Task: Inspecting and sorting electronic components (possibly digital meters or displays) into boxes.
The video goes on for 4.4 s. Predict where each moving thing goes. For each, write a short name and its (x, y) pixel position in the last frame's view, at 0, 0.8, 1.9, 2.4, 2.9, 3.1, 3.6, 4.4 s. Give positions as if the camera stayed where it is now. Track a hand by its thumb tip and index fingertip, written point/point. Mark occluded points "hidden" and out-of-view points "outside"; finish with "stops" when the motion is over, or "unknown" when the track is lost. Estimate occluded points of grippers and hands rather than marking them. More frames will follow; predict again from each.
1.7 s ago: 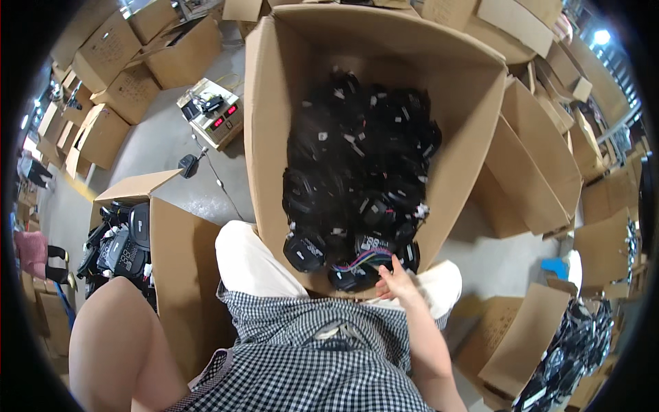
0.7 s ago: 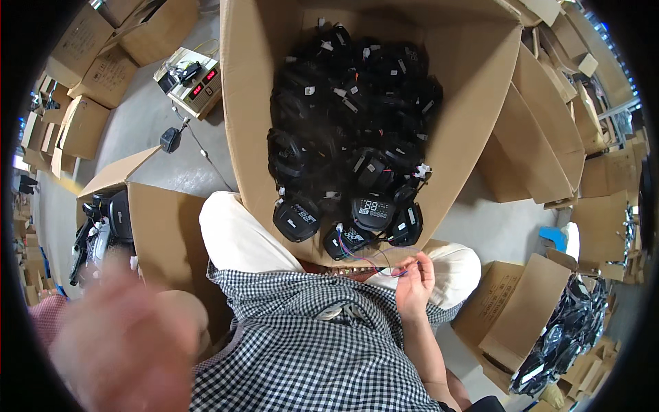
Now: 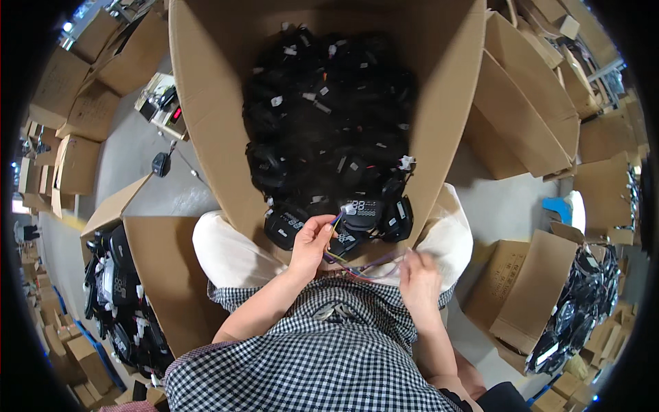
test cable with coloured wires and white plugs: (362, 268) (403, 254) (375, 256) (348, 241) (376, 240) (382, 240) (386, 205) (377, 229)
black digital meter: (361, 213) (361, 213) (337, 202) (293, 220) (296, 222) (300, 221) (296, 219) (289, 229)
left hand: (328, 224)/(335, 218) (325, 203)/(321, 198) (290, 214)/(295, 199) (305, 238)/(301, 226) (318, 261)/(318, 249) (321, 263)/(321, 252) (314, 244)/(310, 235) (324, 237)/(325, 227)
right hand: (397, 267)/(400, 257) (403, 237)/(403, 234) (371, 240)/(366, 231) (321, 229)/(319, 232) (326, 256)/(331, 261) (327, 259)/(331, 265) (385, 164)/(382, 167) (340, 245)/(341, 244)

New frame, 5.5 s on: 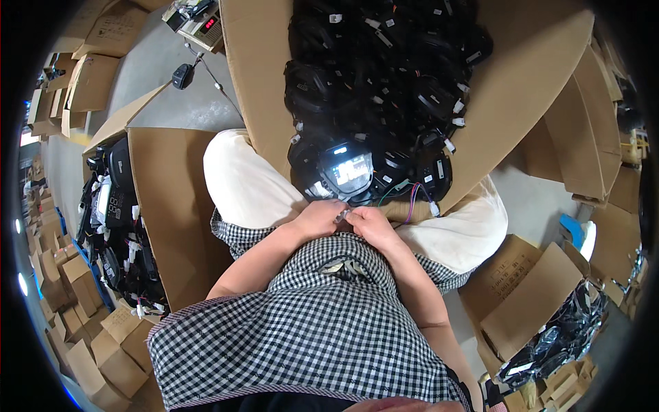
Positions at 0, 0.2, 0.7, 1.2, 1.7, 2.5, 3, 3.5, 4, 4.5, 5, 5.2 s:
test cable with coloured wires and white plugs: (402, 201) (411, 192) (415, 173) (406, 213) (413, 200) (408, 170) (408, 208) (403, 188) (414, 198) (418, 203) (413, 212) (412, 211)
black digital meter: (347, 171) (347, 162) (345, 159) (342, 161) (335, 162) (337, 156) (326, 162) (327, 156) (329, 158) (334, 162) (322, 162) (324, 161)
black digital meter: hidden hidden hidden (385, 170) (376, 171) (364, 158) (357, 159) (344, 154) (345, 156) (350, 160) (339, 162) (342, 161)
black digital meter: hidden hidden hidden hidden hidden hidden (389, 161) (362, 155) (365, 156) (366, 161) (356, 164) (357, 164)
black digital meter: hidden hidden hidden hidden hidden hidden hidden (410, 145) (397, 166) (395, 172) (390, 177) (390, 176)
left hand: (339, 222)/(344, 213) (342, 211)/(344, 204) (351, 191)/(353, 184) (363, 211)/(376, 201) (362, 208)/(365, 203) (345, 182)/(346, 176) (365, 204)/(376, 185) (355, 185)/(358, 178) (366, 205)/(379, 190) (362, 205)/(373, 194) (349, 219)/(366, 210) (353, 220)/(366, 209)
right hand: (347, 216)/(349, 225) (373, 194)/(375, 200) (419, 152)/(423, 153) (381, 224)/(379, 229) (385, 217)/(389, 218) (410, 133)/(411, 131) (369, 204)/(368, 199) (422, 175)/(419, 170) (369, 212)/(368, 202) (388, 213)/(388, 218) (374, 221)/(375, 230) (378, 220)/(378, 229)

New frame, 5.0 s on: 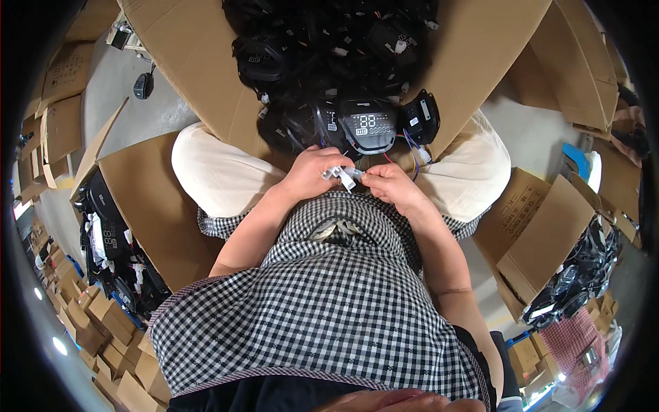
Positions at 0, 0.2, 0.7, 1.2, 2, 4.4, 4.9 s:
test cable with coloured wires and white plugs: (402, 160) (399, 159) (395, 155) (392, 146) (398, 139) (400, 151) (398, 156)
black digital meter: (311, 124) (314, 122) (312, 123) (297, 108) hidden hidden hidden
black digital meter: (329, 122) (330, 121) (329, 121) (322, 101) hidden hidden hidden
black digital meter: (369, 127) (369, 126) (369, 125) (359, 114) (63, 251) hidden hidden
left hand: (335, 180)/(350, 166) (339, 180)/(349, 165) (340, 177)/(350, 164) (334, 135)/(335, 122) (43, 291)/(38, 292) unknown
right hand: (362, 177)/(365, 185) (365, 174)/(368, 184) (358, 171)/(360, 180) (373, 155)/(370, 161) (381, 140)/(379, 147) (391, 175)/(391, 182) (386, 180)/(386, 195)

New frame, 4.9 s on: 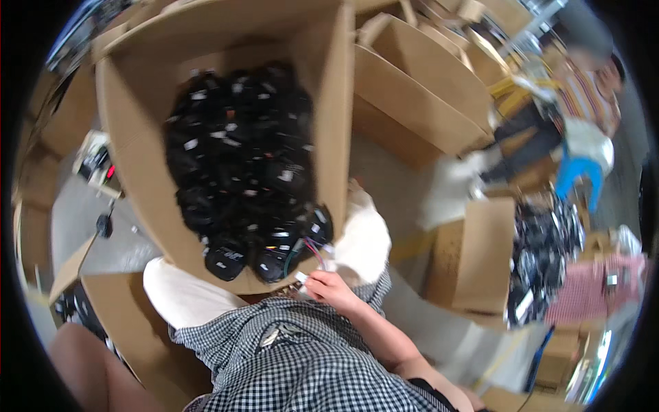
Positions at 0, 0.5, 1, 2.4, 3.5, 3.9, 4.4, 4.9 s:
test cable with coloured wires and white plugs: (309, 260) (306, 253) (297, 250) (306, 262) (310, 255) (321, 230) (308, 255) (304, 251)
black digital meter: hidden hidden hidden (259, 264) (237, 257) (217, 271) (251, 289) hidden
black digital meter: (272, 260) (272, 260) (272, 260) (272, 260) (272, 260) (272, 245) (282, 272) (272, 249)
right hand: (306, 281)/(311, 293) (307, 272)/(307, 283) (285, 260)/(289, 273) (286, 291)/(288, 299) (289, 287)/(291, 288) (298, 253)/(296, 248) (299, 244)/(293, 247) (296, 239)/(296, 244)

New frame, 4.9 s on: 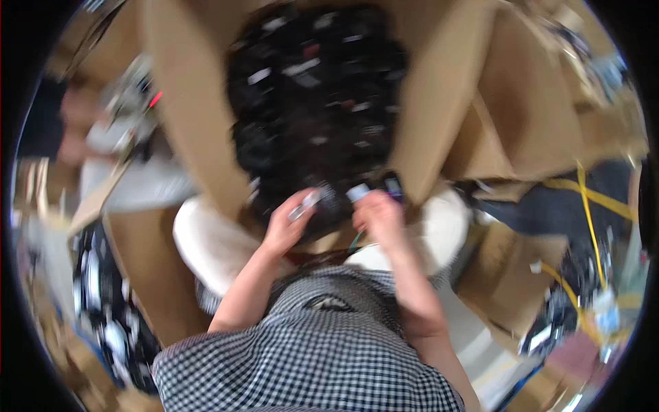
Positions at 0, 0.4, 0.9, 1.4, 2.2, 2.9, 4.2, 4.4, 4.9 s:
test cable with coloured wires and white plugs: (362, 218) (347, 237) (344, 232) (341, 235) (343, 237) (369, 247) (371, 242) (376, 241) (354, 209)
black digital meter: hidden hidden hidden hidden hidden (262, 212) (303, 253) (293, 252) (298, 250)
black digital meter: (327, 209) (307, 205) (313, 209) (320, 214) (313, 211) (308, 209) (317, 248) (316, 246) (314, 242)
black digital meter: (391, 187) (391, 187) (391, 187) (391, 187) (391, 187) (391, 187) (344, 224) (327, 237) (329, 230)
left hand: (312, 208)/(315, 194) (307, 237)/(314, 228) (309, 245)/(318, 236) (302, 245)/(314, 239) (295, 243)/(303, 235) (284, 247)/(293, 238) (304, 194)/(318, 197) (296, 183)/(308, 183) (312, 209)/(315, 202)
right hand: (357, 204)/(355, 209) (321, 243)/(326, 245) (316, 240)/(321, 245) (313, 242)/(320, 246) (306, 240)/(312, 243) (307, 249)/(309, 248) (374, 241)/(372, 238) (353, 265)/(354, 266) (354, 204)/(355, 207)

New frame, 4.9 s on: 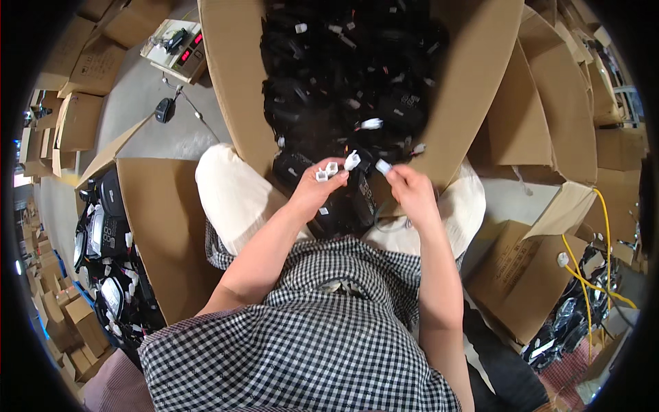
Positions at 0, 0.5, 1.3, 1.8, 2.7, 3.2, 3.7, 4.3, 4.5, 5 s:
test cable with coloured wires and white plugs: (391, 180) (396, 202) (406, 195) (392, 209) (397, 221) (401, 188) (392, 192) (404, 187) (397, 190) (390, 194)
black digital meter: (360, 199) (358, 210) (334, 209) hidden hidden hidden hidden hidden hidden hidden
black digital meter: hidden hidden (353, 162) (356, 164) (348, 196) (156, 214) (98, 332) hidden hidden hidden
large open cardboard box: (355, 77) (355, 77) (355, 77) (355, 77) (355, 77) (355, 77) (355, 77) (355, 77) (355, 77) (335, 43)
left hand: (346, 172)/(350, 165) (344, 191)/(347, 180) (329, 176)/(323, 167) (341, 195)/(341, 184) (333, 248)/(338, 238) (120, 213)/(113, 199) (78, 280)/(73, 282) (120, 265)/(91, 266) (197, 186)/(167, 160) (243, 107)/(225, 98)
right hand: (393, 174)/(392, 178) (363, 186)/(366, 194) (363, 181)/(364, 177) (378, 206)/(379, 208) (364, 247)/(365, 248) (389, 193)/(389, 196) (379, 193)/(382, 195) (377, 189)/(381, 189) (359, 202)/(364, 201) (346, 205)/(353, 202)

